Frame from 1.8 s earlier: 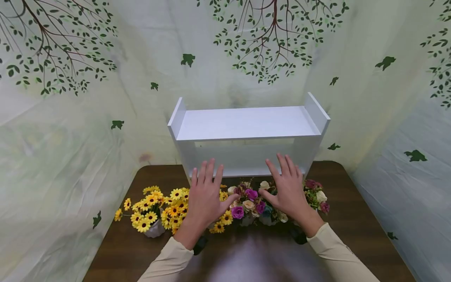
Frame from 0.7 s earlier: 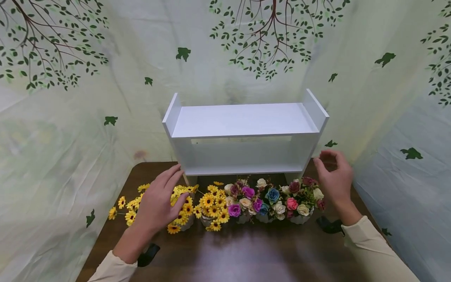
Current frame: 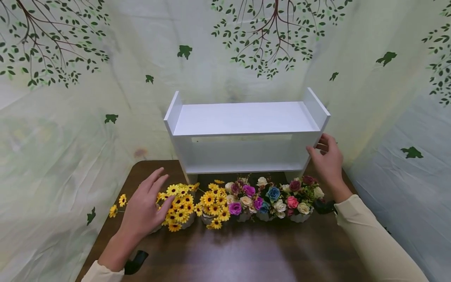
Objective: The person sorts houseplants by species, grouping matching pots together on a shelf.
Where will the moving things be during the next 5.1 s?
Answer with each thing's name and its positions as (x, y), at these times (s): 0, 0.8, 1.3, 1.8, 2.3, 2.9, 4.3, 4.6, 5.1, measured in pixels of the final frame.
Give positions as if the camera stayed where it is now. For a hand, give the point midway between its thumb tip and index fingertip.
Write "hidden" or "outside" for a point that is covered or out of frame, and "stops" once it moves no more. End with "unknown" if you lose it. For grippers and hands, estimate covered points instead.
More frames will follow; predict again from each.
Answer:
white pot of yellow daisies: (144, 209) (144, 209) (144, 209) (146, 207) (149, 206) (145, 206) (131, 132) (169, 96) (241, 71)
left hand: (164, 187) (112, 211) (122, 227) (141, 217) (147, 209) (141, 209) (129, 142) (165, 110) (231, 87)

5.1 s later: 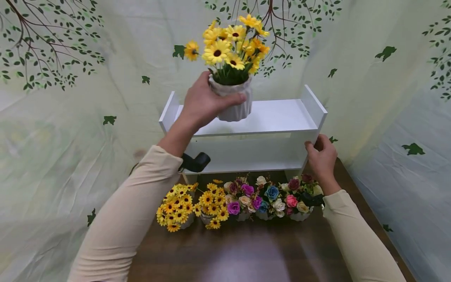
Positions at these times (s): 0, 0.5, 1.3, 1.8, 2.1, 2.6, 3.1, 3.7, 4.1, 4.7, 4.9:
white pot of yellow daisies: (232, 70) (276, 86) (297, 91) (299, 94) (299, 93) (302, 90) stops
left hand: (225, 87) (266, 98) (287, 101) (288, 103) (289, 102) (288, 100) (241, 113) (150, 183) (139, 204) (152, 228) (158, 226)

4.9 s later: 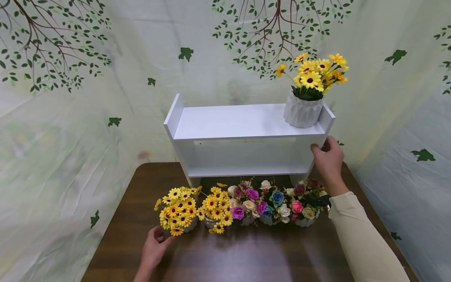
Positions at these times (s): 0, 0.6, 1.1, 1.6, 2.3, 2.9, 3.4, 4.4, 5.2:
white pot of yellow-orange daisies: (179, 211) (181, 211) (183, 209) (184, 211) (162, 214) (154, 198) (165, 154) (199, 76) (223, 83)
left hand: (161, 230) (177, 221) (180, 216) (184, 215) (165, 215) (159, 196) (173, 158) (202, 90) (221, 94)

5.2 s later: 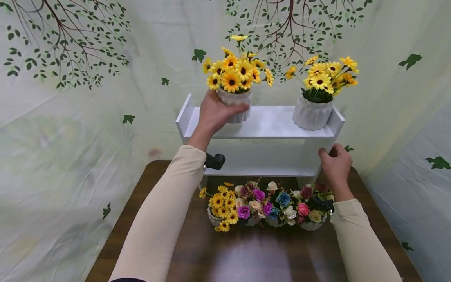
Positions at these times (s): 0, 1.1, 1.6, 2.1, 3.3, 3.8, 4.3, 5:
white pot of yellow-orange daisies: (235, 84) (272, 89) (278, 92) stops
white pot of yellow daisies: (222, 208) (222, 208) (222, 208) (222, 208) (222, 208) (223, 203) (224, 204) (200, 196)
left hand: (232, 95) (269, 100) (273, 102) (271, 103) (196, 215) (209, 213) (213, 209) (188, 201)

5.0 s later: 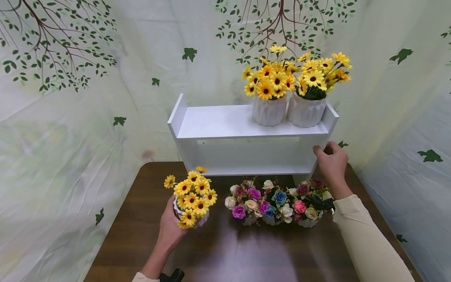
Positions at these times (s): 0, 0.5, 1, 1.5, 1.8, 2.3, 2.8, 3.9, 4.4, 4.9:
white pot of yellow daisies: (192, 201) (175, 184) (173, 155) (183, 99) (193, 77) (219, 88) (226, 91) stops
left hand: (182, 204) (166, 186) (166, 158) (177, 108) (185, 88) (208, 94) (214, 99) (206, 121) (215, 210) unknown

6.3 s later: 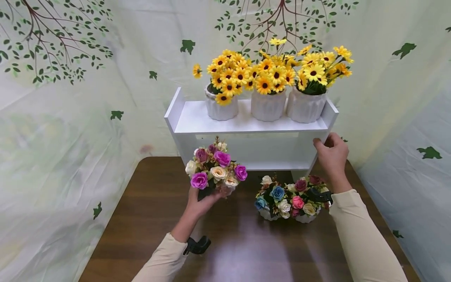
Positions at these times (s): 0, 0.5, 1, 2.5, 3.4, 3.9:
pot of purple and cream roses: (214, 171) (243, 151) (262, 147) hidden (288, 145) (288, 145)
left hand: (205, 168) (239, 154) (257, 143) unknown

